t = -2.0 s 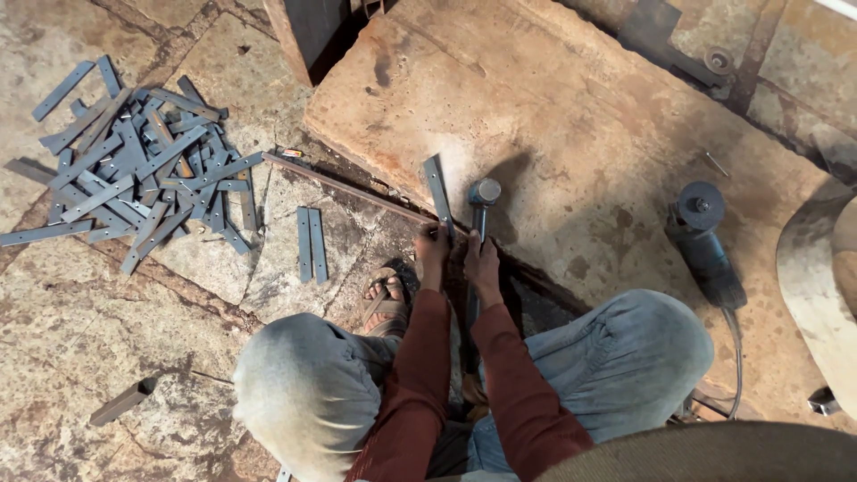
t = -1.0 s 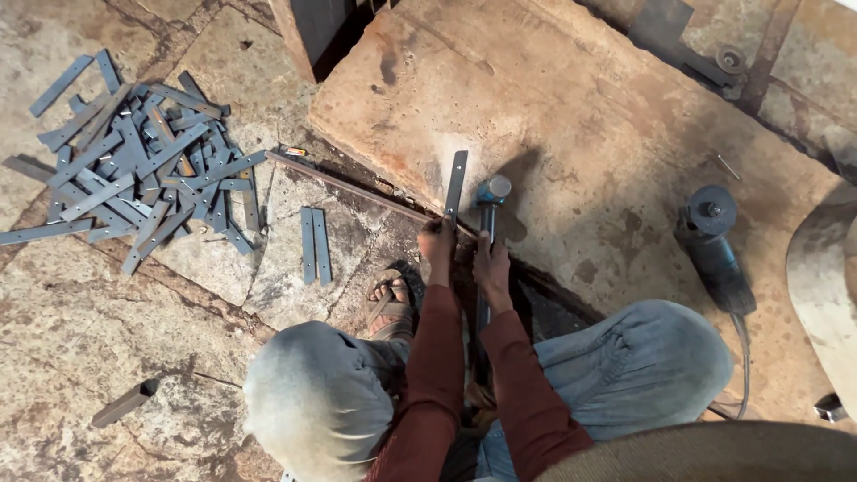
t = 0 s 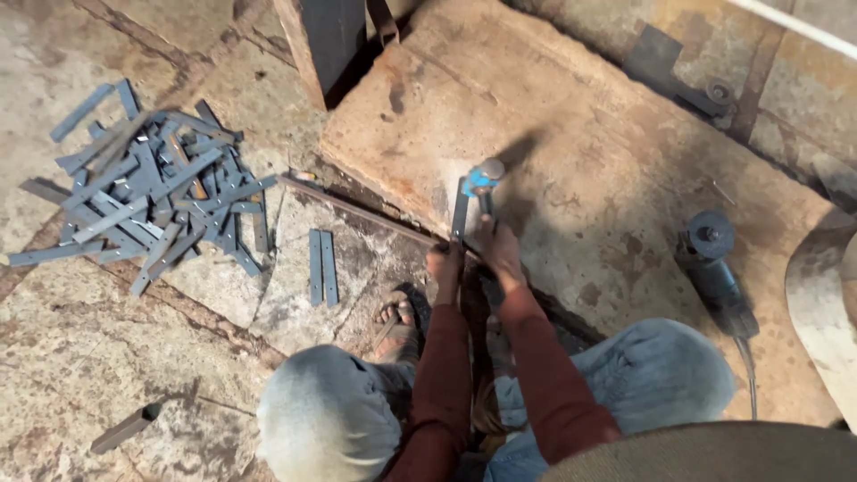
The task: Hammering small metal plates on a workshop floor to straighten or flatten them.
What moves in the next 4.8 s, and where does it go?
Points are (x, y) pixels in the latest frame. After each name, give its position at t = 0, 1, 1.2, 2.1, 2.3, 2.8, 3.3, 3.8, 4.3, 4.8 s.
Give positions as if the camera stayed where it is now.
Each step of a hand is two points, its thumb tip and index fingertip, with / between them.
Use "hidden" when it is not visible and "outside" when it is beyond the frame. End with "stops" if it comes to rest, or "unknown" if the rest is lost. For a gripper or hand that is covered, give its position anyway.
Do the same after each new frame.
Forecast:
blue-headed hammer: (487, 214) (488, 202) (497, 214) (497, 236) (497, 235) (497, 234) (490, 235) (487, 233) (481, 230) (488, 229)
gray metal plate with holes: (461, 210) (459, 205) (461, 212) (459, 193) (459, 192) (446, 187) (207, 178) stops
gray metal plate with holes: (316, 266) (316, 266) (316, 266) (316, 266) (316, 266) (316, 266) (316, 266) (316, 266) (318, 243) (445, 183)
left hand: (453, 236)/(453, 242) (454, 240)/(454, 247) (454, 239)/(453, 248) (455, 202)/(461, 203) (455, 199)/(461, 202) (450, 208)/(452, 217) (391, 205)/(386, 203) (319, 274)/(281, 278) (320, 242)/(304, 256) (427, 205)/(431, 206)
right hand: (485, 216)/(486, 231) (485, 202)/(491, 208) (495, 210)/(490, 228) (493, 231)/(486, 247) (493, 229)/(485, 248) (491, 231)/(489, 248) (485, 230)/(481, 250) (483, 229)/(478, 249) (476, 231)/(485, 242) (483, 228)/(485, 235)

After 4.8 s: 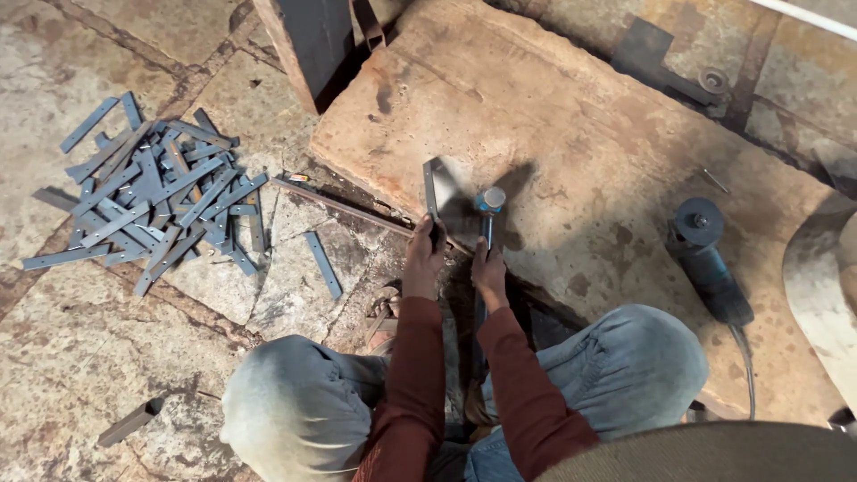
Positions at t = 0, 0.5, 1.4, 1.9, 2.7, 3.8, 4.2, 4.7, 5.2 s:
blue-headed hammer: (487, 238) (489, 239) (487, 238) (489, 238) (490, 239) (495, 233) (491, 221) (486, 211) (485, 198)
gray metal plate with holes: (431, 195) (436, 179) (433, 181) (439, 201) (438, 184) (451, 202) (452, 197) (453, 193) (452, 202)
left hand: (427, 215)/(430, 216) (438, 199)/(444, 199) (437, 195)/(443, 193) (444, 216)/(450, 219) (443, 200)/(448, 196) (445, 236)/(447, 239) (454, 232)/(454, 240) stops
right hand: (481, 238)/(485, 245) (482, 236)/(494, 241) (482, 237)/(486, 245) (482, 237)/(486, 245) (483, 235)/(485, 244) (489, 232)/(493, 243) (488, 227)/(491, 242) (483, 215)/(484, 226) (482, 198)/(484, 217)

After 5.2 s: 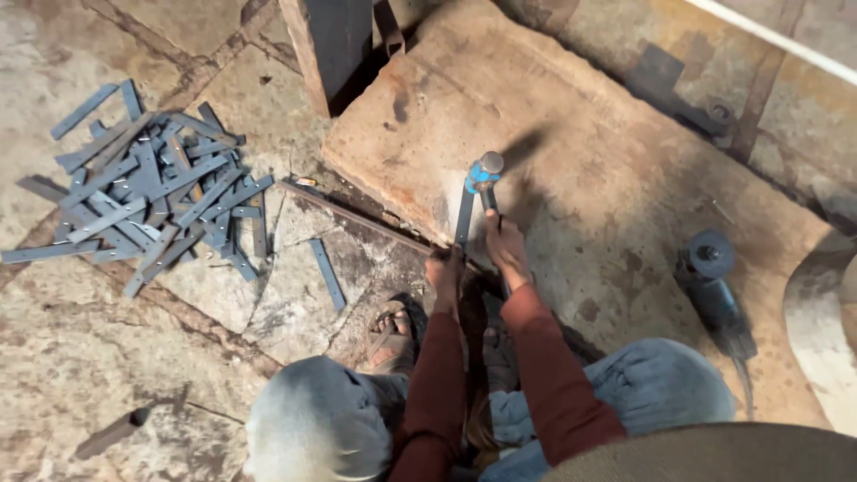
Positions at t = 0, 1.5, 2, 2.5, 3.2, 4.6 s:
blue-headed hammer: (491, 209) (500, 266) stops
gray metal plate with holes: (465, 214) (459, 203) (461, 191) (460, 190) (460, 203) (447, 202)
left hand: (457, 239)/(451, 247) (451, 226)/(456, 229) (456, 204)/(465, 205) (454, 202)/(462, 201) (460, 222)/(456, 216) (460, 220)/(451, 212)
right hand: (489, 210)/(488, 227) (511, 260)/(492, 279) stops

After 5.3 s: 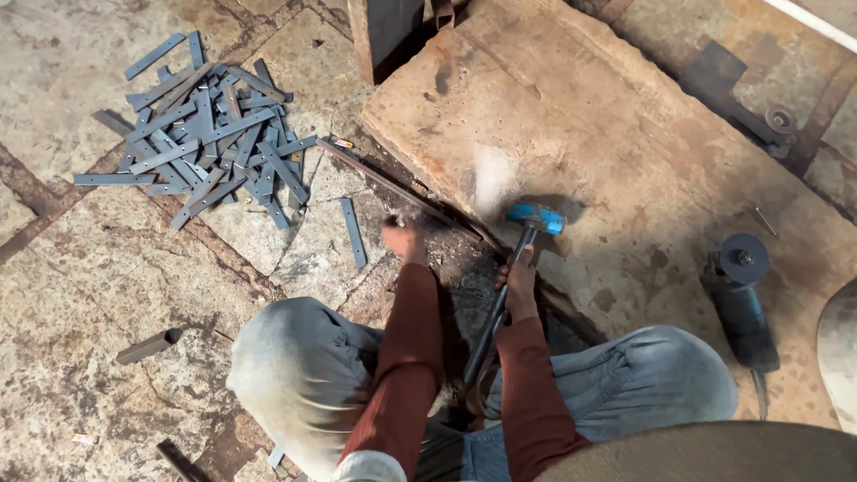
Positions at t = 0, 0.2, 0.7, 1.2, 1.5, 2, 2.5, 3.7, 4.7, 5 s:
blue-headed hammer: (521, 250) (521, 252) (522, 254) (523, 253) (525, 250) (526, 249) (523, 251) (522, 209) (526, 190) (525, 194)
gray metal plate with holes: (354, 233) (354, 233) (353, 229) (472, 175) (505, 165) (500, 156) (480, 187) (495, 177) (493, 181) (495, 184)
left hand: (379, 211)/(363, 213) (365, 253)/(352, 256) (361, 258)/(351, 254) (464, 178)/(469, 175) (495, 174)/(499, 172) (494, 169)/(496, 166) (473, 221)/(469, 218) (489, 215)/(483, 227) (488, 218)/(482, 226) (489, 222)/(482, 233)
right hand: (533, 245)/(509, 263) (533, 247)/(509, 264) (534, 249)/(509, 262) (536, 248)/(513, 266) (536, 245)/(512, 264) (534, 246)/(509, 262) (537, 245)/(513, 262) (517, 212)/(520, 227) (524, 189)/(522, 206) (522, 195)/(523, 210)

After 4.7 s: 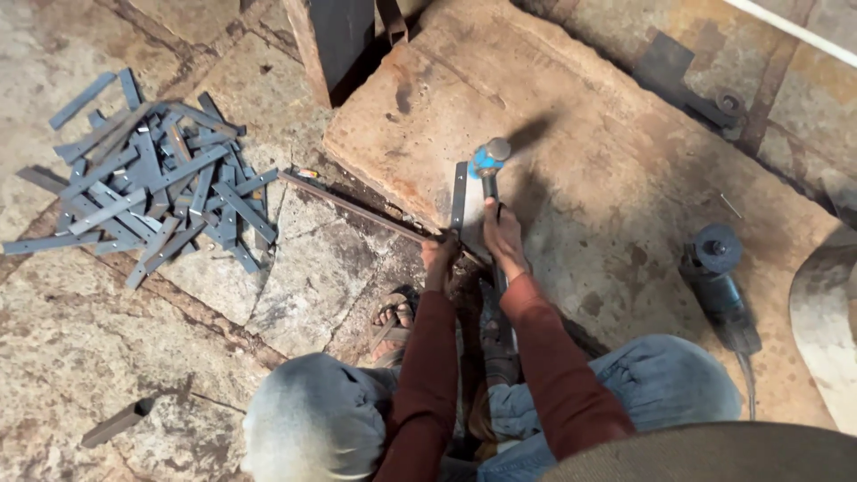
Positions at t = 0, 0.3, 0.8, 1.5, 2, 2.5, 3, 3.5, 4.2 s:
blue-headed hammer: (491, 198) (491, 202) (492, 201) (490, 199) (484, 201) (493, 209) (490, 211) (501, 246) (500, 249)
left hand: (456, 228)/(452, 236) (458, 232)/(452, 244) (457, 230)/(448, 240) (459, 232)/(448, 239) (457, 233)/(449, 241) (462, 230)/(451, 239) (463, 229)/(454, 235) (456, 210)/(464, 216) (462, 190)/(468, 198)
right hand: (489, 198)/(489, 213) (488, 204)/(490, 218) (488, 207)/(490, 219) (484, 204)/(486, 217) (479, 201)/(483, 212) (490, 213)/(488, 229) (488, 210)/(489, 234) (499, 248)/(495, 269) (495, 249)/(497, 266)

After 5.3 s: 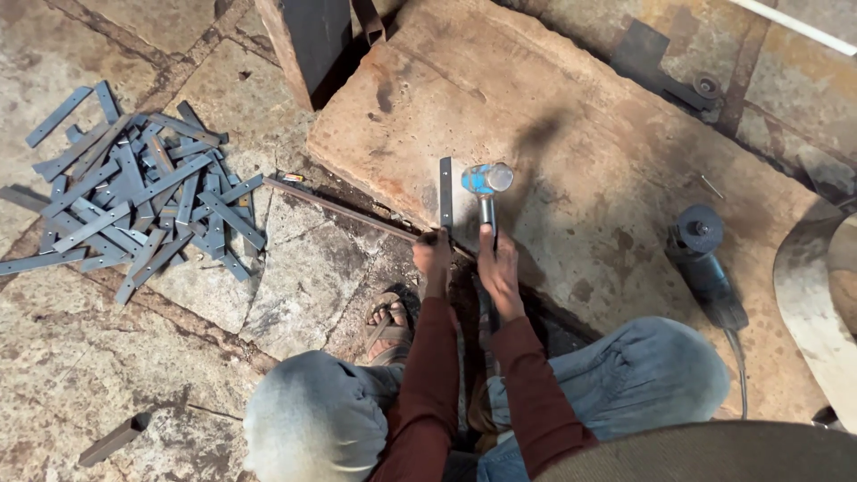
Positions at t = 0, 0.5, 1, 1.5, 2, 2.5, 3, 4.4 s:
blue-headed hammer: (487, 218) (478, 214) (473, 219) (481, 232) (482, 203) (480, 202) (463, 196) (471, 210)
right hand: (484, 226)/(484, 246) (474, 220)/(474, 232) (472, 223)/(473, 235) (480, 235)/(478, 256) (481, 210)/(480, 226) (479, 208)/(479, 224) (463, 195)/(465, 205) (470, 215)/(470, 226)

